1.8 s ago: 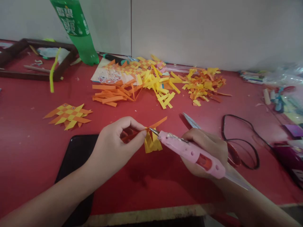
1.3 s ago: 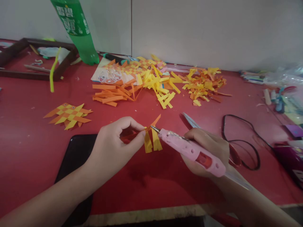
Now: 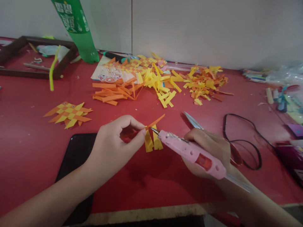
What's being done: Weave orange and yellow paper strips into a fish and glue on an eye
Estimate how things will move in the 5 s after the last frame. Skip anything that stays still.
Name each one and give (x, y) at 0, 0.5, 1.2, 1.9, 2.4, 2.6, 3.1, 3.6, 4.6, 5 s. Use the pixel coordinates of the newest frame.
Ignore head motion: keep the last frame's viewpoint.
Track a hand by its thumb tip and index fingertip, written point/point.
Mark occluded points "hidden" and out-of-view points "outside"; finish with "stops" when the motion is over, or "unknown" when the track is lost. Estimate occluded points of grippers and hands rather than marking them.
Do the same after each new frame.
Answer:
pink hot glue gun: (192, 153) (211, 120) (215, 122) stops
orange paper strip with folded yellow crosspiece: (146, 128) (143, 123) (139, 110) (149, 130) (151, 131) (150, 129) (152, 133) (158, 144) (142, 118) (140, 118)
folded yellow paper strip: (158, 141) (158, 141) (158, 141) (155, 122) (165, 124) (167, 119) (166, 117) (165, 115) (170, 119) (174, 117)
left hand: (143, 131)/(142, 133) (142, 126)/(139, 125) (136, 115)/(130, 108) (147, 129)/(142, 128) (148, 129)/(144, 129) (147, 128)/(144, 128) (148, 132)/(147, 131) (154, 146)/(157, 144) (137, 118)/(133, 120) (134, 117)/(131, 118)
right hand: (186, 145)/(188, 148) (215, 126)/(211, 116) (149, 133)/(144, 136) (160, 124)/(163, 120) (162, 131)/(160, 121) (166, 126)/(166, 114) (166, 127)/(165, 111) (163, 125)/(163, 123) (172, 122)/(174, 123) (174, 121)/(176, 124)

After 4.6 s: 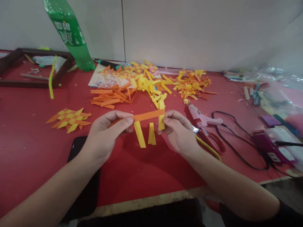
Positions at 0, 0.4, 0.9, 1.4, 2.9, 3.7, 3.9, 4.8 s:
orange paper strip with folded yellow crosspiece: (137, 118) (136, 118) (137, 118) (139, 121) (146, 130) (147, 132) stops
folded yellow paper strip: (161, 117) (164, 116) (162, 118) (153, 125) (150, 136) (148, 141) (147, 143) (150, 142)
left hand: (133, 118)/(130, 120) (131, 117)/(128, 118) (132, 118)/(129, 119) (136, 122)/(133, 122) (144, 132)/(142, 132) (145, 133)/(145, 134) stops
right hand: (163, 120)/(164, 121) (165, 119)/(166, 121) (163, 122)/(164, 123) (154, 128)/(157, 132) (153, 129)/(155, 126) (154, 135)/(151, 132) (154, 135)/(149, 134) (155, 134)/(151, 131)

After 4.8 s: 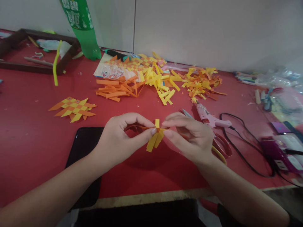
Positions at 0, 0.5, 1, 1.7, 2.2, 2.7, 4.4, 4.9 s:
pink hot glue gun: (208, 118) (208, 118) (208, 118) (208, 118) (208, 118) (208, 118) hidden (179, 143)
orange paper strip with folded yellow crosspiece: (157, 129) (157, 130) (159, 131) (159, 127) (151, 125) (156, 121) (136, 127) (136, 146)
folded yellow paper strip: (158, 139) (158, 140) (162, 146) (164, 141) (155, 135) (162, 118) (146, 125) (141, 136)
left hand: (156, 130)/(154, 129) (156, 131)/(154, 130) (158, 133)/(155, 132) (158, 131)/(156, 127) (152, 124)/(151, 130) (146, 109)/(144, 113) (133, 142)/(139, 131) (134, 173)/(137, 147)
right hand: (165, 130)/(161, 127) (161, 132)/(160, 132) (162, 134)/(163, 136) (159, 131)/(160, 133) (153, 140)/(155, 138) (171, 120)/(165, 118) unknown

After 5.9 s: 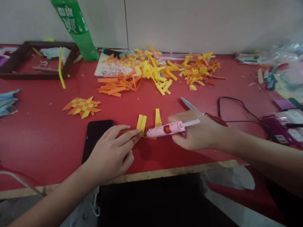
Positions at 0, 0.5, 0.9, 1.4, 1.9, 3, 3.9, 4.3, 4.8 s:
pink hot glue gun: (166, 129) (166, 128) (158, 127) (218, 97) hidden (218, 105) stops
orange paper strip with folded yellow crosspiece: (141, 136) (140, 134) (141, 135) (142, 134) (148, 134) stops
folded yellow paper strip: (143, 125) (143, 125) (143, 124) (144, 124) (147, 131) stops
folded yellow paper strip: (158, 117) (158, 117) (158, 117) (158, 117) (158, 117) (160, 132) (160, 129) (161, 123) (161, 115)
left hand: (129, 148)/(142, 135) (129, 148)/(141, 134) (129, 148)/(141, 135) (130, 148)/(143, 135) (134, 137)/(143, 130) (159, 124)/(155, 116) (151, 121)/(147, 122) (152, 121)/(146, 119) (150, 116)/(147, 113)
right hand: (177, 131)/(183, 131) (177, 131)/(183, 130) (170, 131)/(174, 131) (235, 87)/(224, 90) unknown

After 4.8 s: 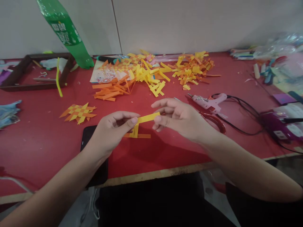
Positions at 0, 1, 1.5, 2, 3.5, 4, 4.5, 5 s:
folded yellow paper strip: (148, 118) (148, 123) (150, 117) (147, 121) (140, 125) stops
left hand: (140, 119)/(138, 116) (142, 132)/(141, 132) (145, 131)/(141, 136) (129, 137)/(133, 135) (131, 145)/(135, 140) (131, 145)/(136, 139) (131, 147)/(136, 142) (130, 148)/(138, 139)
right hand: (153, 114)/(153, 108) (157, 118)/(157, 112) (146, 129)/(147, 119) (142, 127)/(147, 129) (140, 133)/(146, 133) stops

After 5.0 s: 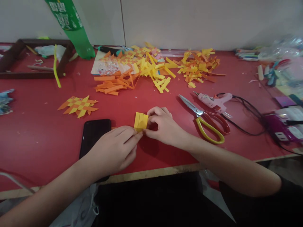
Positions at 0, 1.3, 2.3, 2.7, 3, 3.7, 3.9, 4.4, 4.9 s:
folded yellow paper strip: (140, 121) (141, 121) (141, 121) (140, 121) (141, 121) (142, 119) (141, 117) (138, 116) (140, 110)
folded yellow paper strip: (144, 123) (144, 121) (144, 121) (144, 122) (144, 122) (145, 122) (144, 121) (142, 118) (144, 114)
left hand: (134, 145)/(141, 135) (138, 147)/(143, 135) (136, 147)/(144, 134) (138, 151)/(144, 135) (135, 149)/(144, 135) (139, 137)/(143, 130) (137, 132)/(142, 129) (135, 133)/(140, 128) (144, 122)/(144, 122)
right hand: (144, 130)/(151, 131) (147, 122)/(149, 117) (150, 130)/(143, 127) (151, 128)/(144, 128) (149, 132)/(146, 130) (151, 136)/(150, 138) (154, 129)/(152, 132) (149, 130)/(148, 133) (147, 130)/(147, 131)

